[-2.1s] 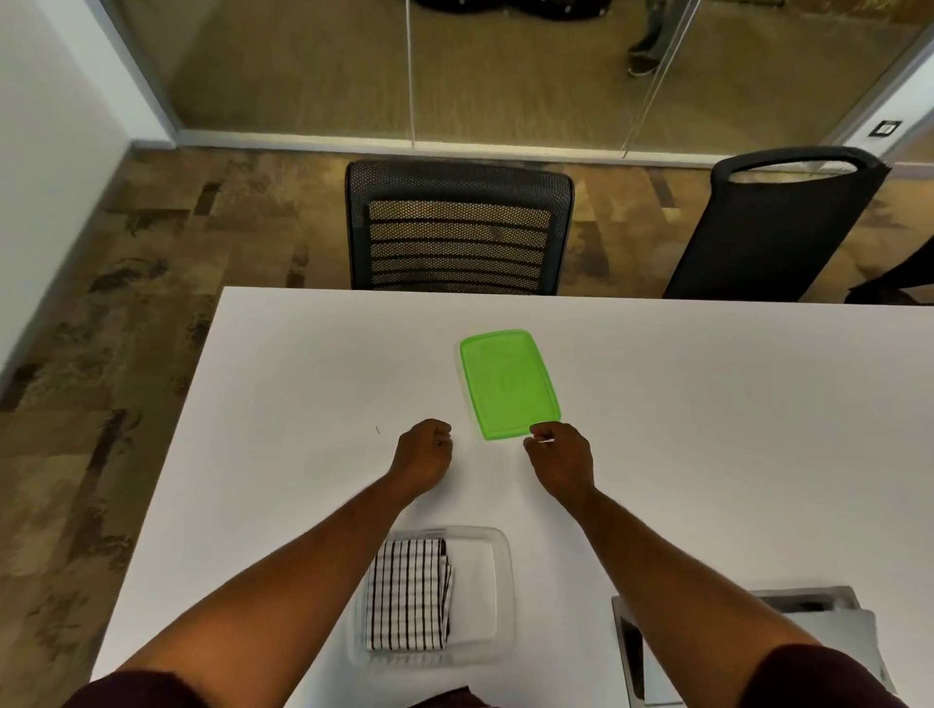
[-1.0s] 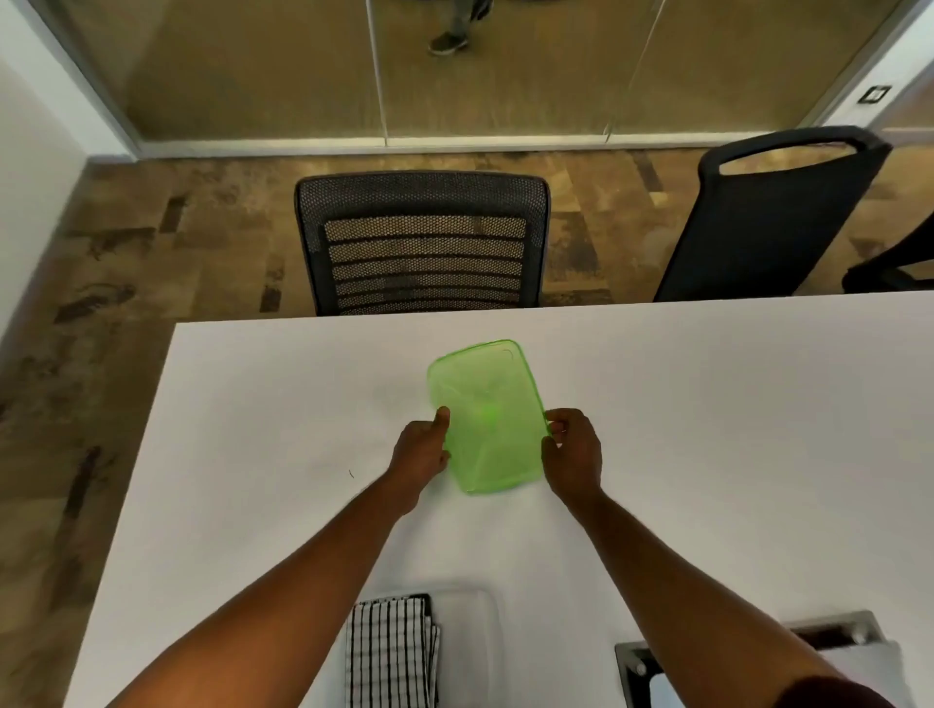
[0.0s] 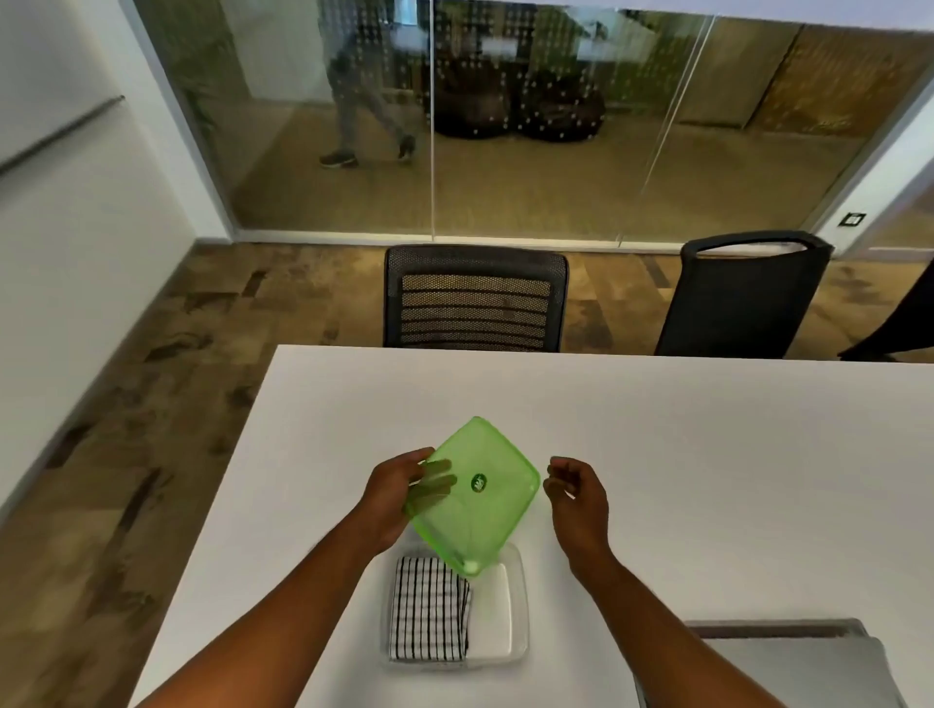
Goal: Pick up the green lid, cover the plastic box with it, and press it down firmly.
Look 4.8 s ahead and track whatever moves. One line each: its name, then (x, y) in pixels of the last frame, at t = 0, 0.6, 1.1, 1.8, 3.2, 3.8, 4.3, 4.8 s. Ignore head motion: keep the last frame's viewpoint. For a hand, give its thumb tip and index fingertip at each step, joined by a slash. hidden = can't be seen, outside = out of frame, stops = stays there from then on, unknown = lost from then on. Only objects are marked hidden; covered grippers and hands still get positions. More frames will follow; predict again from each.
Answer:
green plastic lid: (473, 493) (464, 577) (453, 605) (447, 611) (447, 603) (446, 602) (448, 600) (451, 595)
left hand: (428, 466)/(440, 457) (413, 523)/(413, 527) (381, 585)/(379, 578) (378, 583)/(381, 578) (376, 581)/(380, 581) (399, 589)/(391, 541) (386, 670)/(397, 540) (390, 656)/(403, 529)
right hand: (549, 489)/(551, 467) (529, 535)/(525, 519) (520, 570)/(524, 551) (512, 583)/(523, 570) (506, 572)/(518, 564) (502, 587)/(512, 537) (500, 660)/(506, 536) (499, 651)/(506, 535)

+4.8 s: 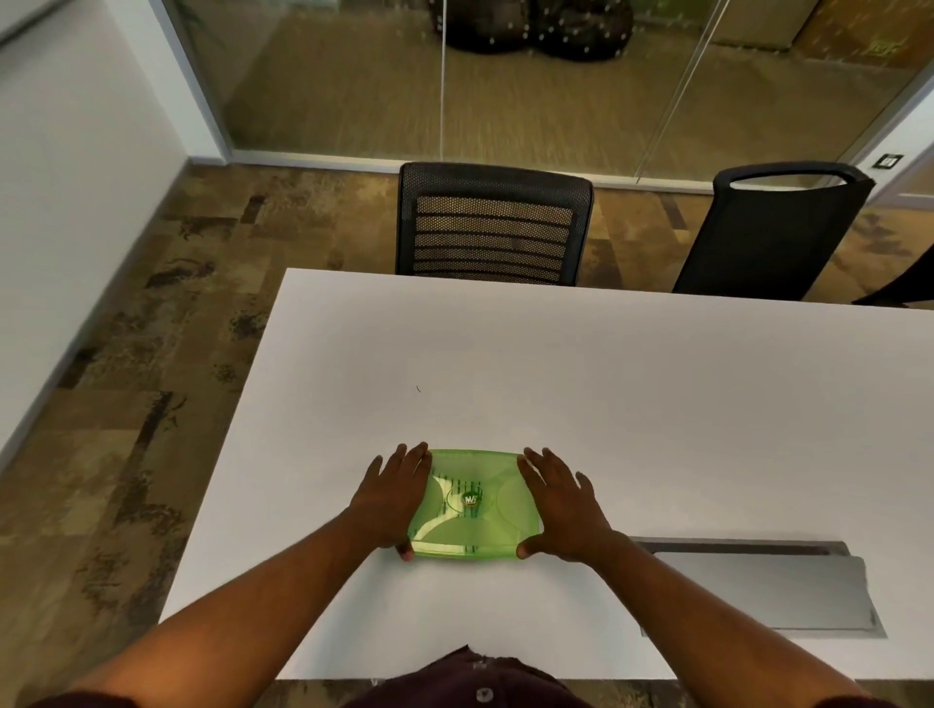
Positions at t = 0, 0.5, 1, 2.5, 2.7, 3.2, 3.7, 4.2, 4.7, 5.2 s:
green plastic lid: (471, 504) (467, 503) (469, 504) (466, 498) (467, 497) (465, 497) (464, 496) (461, 497) (472, 416) (478, 333)
transparent plastic box: (471, 512) (471, 512) (471, 512) (471, 512) (471, 512) (468, 512) (465, 512) (462, 512) (474, 436) (478, 355)
left hand: (413, 555)/(423, 445) (460, 556)/(460, 447) (462, 553)/(465, 445) (413, 545)/(413, 447) (411, 546)/(413, 446) (449, 554)/(461, 448) (451, 556)/(462, 448) (393, 471)/(415, 487) (409, 373)/(425, 398) (419, 298)/(432, 324)
right hand: (514, 554)/(523, 453) (474, 564)/(476, 455) (474, 562)/(473, 454) (507, 556)/(519, 448) (507, 556)/(519, 447) (477, 559)/(476, 451) (472, 560)/(476, 451) (531, 470)/(508, 488) (527, 375)/(510, 400) (539, 288)/(521, 319)

